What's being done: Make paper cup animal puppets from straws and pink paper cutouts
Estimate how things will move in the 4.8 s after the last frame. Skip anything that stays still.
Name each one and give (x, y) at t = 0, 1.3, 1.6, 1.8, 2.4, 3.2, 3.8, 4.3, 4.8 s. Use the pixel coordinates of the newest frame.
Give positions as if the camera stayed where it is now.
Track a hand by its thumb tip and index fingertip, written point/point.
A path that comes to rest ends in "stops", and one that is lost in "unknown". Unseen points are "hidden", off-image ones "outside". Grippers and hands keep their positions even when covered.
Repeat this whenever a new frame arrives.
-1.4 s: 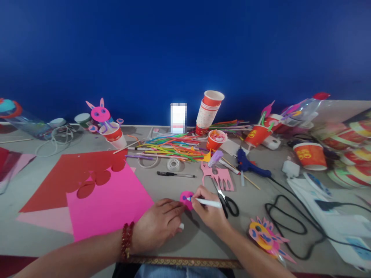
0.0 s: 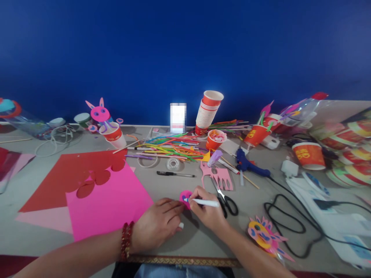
white marker with blue band: (203, 202) (206, 200) (206, 201) (214, 207) (211, 219) (209, 246) (208, 236) (188, 174) (189, 166)
left hand: (182, 227)/(180, 221) (182, 228)/(181, 221) (181, 226)/(180, 221) (182, 224)/(183, 220) (178, 214)/(184, 212) (180, 241)/(179, 235) (183, 233)/(178, 229) (174, 175)/(171, 176) (177, 171)/(177, 169)
right hand: (191, 198)/(193, 203) (193, 195)/(195, 202) (193, 195)/(195, 202) (199, 198)/(200, 203) (195, 212)/(198, 219) (190, 237)/(192, 248) (189, 231)/(190, 232) (188, 214)/(190, 220) (190, 212)/(191, 217)

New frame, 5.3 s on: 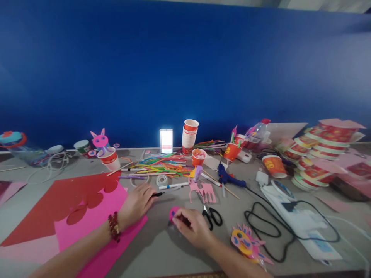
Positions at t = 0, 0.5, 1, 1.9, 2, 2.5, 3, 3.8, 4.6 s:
black gel pen: (152, 195) (201, 212) (196, 214) stops
left hand: (158, 197)/(158, 198) (176, 209)/(173, 214) (170, 238)/(172, 238) stops
right hand: (174, 220)/(175, 222) (182, 206)/(182, 212) (181, 212)/(182, 214) (184, 213)/(185, 220) stops

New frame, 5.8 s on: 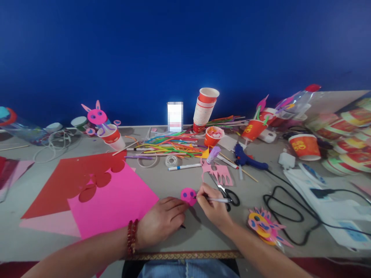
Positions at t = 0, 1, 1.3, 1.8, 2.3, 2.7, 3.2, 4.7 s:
black gel pen: (212, 199) (213, 200) (215, 202) (213, 227) (214, 227) (206, 231) (208, 227) (201, 190)
left hand: (183, 221)/(185, 219) (181, 216)/(182, 218) (183, 219)/(182, 219) (185, 219)/(180, 218) (188, 228)/(183, 220) (186, 231)/(180, 224) (196, 236)/(181, 219) (186, 221)/(182, 219)
right hand: (200, 193)/(201, 202) (201, 196)/(200, 202) (200, 198)/(199, 198) (198, 224)/(194, 226) (197, 223)/(193, 225) (192, 232)/(187, 227) (197, 220)/(193, 226) (193, 191)/(193, 196)

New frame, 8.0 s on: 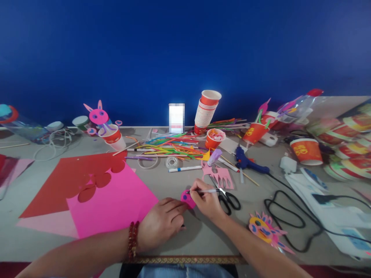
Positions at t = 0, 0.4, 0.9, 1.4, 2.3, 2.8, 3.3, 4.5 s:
black gel pen: (202, 192) (202, 191) (203, 192) (203, 192) (205, 191) (213, 194) stops
right hand: (193, 190)/(194, 196) (193, 190)/(193, 196) (194, 192)/(194, 198) (193, 191)/(194, 197) (195, 190)/(195, 196) (201, 192)/(202, 198) (199, 192)/(200, 198) (199, 190)/(199, 195)

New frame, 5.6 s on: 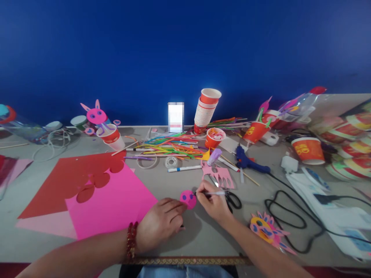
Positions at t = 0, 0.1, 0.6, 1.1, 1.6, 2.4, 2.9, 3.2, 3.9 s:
black gel pen: (210, 193) (211, 193) (211, 193) (214, 194) (212, 193) (212, 193) (214, 193) (217, 192) (225, 231)
left hand: (186, 227)/(180, 223) (186, 227)/(180, 223) (185, 227)/(180, 224) (185, 227)/(180, 223) (186, 227)/(181, 223) (186, 227)/(181, 224) (185, 227)/(180, 223) (185, 224)/(181, 222) (193, 238)/(184, 233)
right hand: (199, 192)/(200, 198) (199, 191)/(200, 197) (199, 191)/(200, 196) (201, 191)/(201, 197) (200, 191)/(201, 197) (201, 191)/(201, 197) (202, 190)/(203, 196) (202, 188)/(202, 191) (205, 228)/(204, 232)

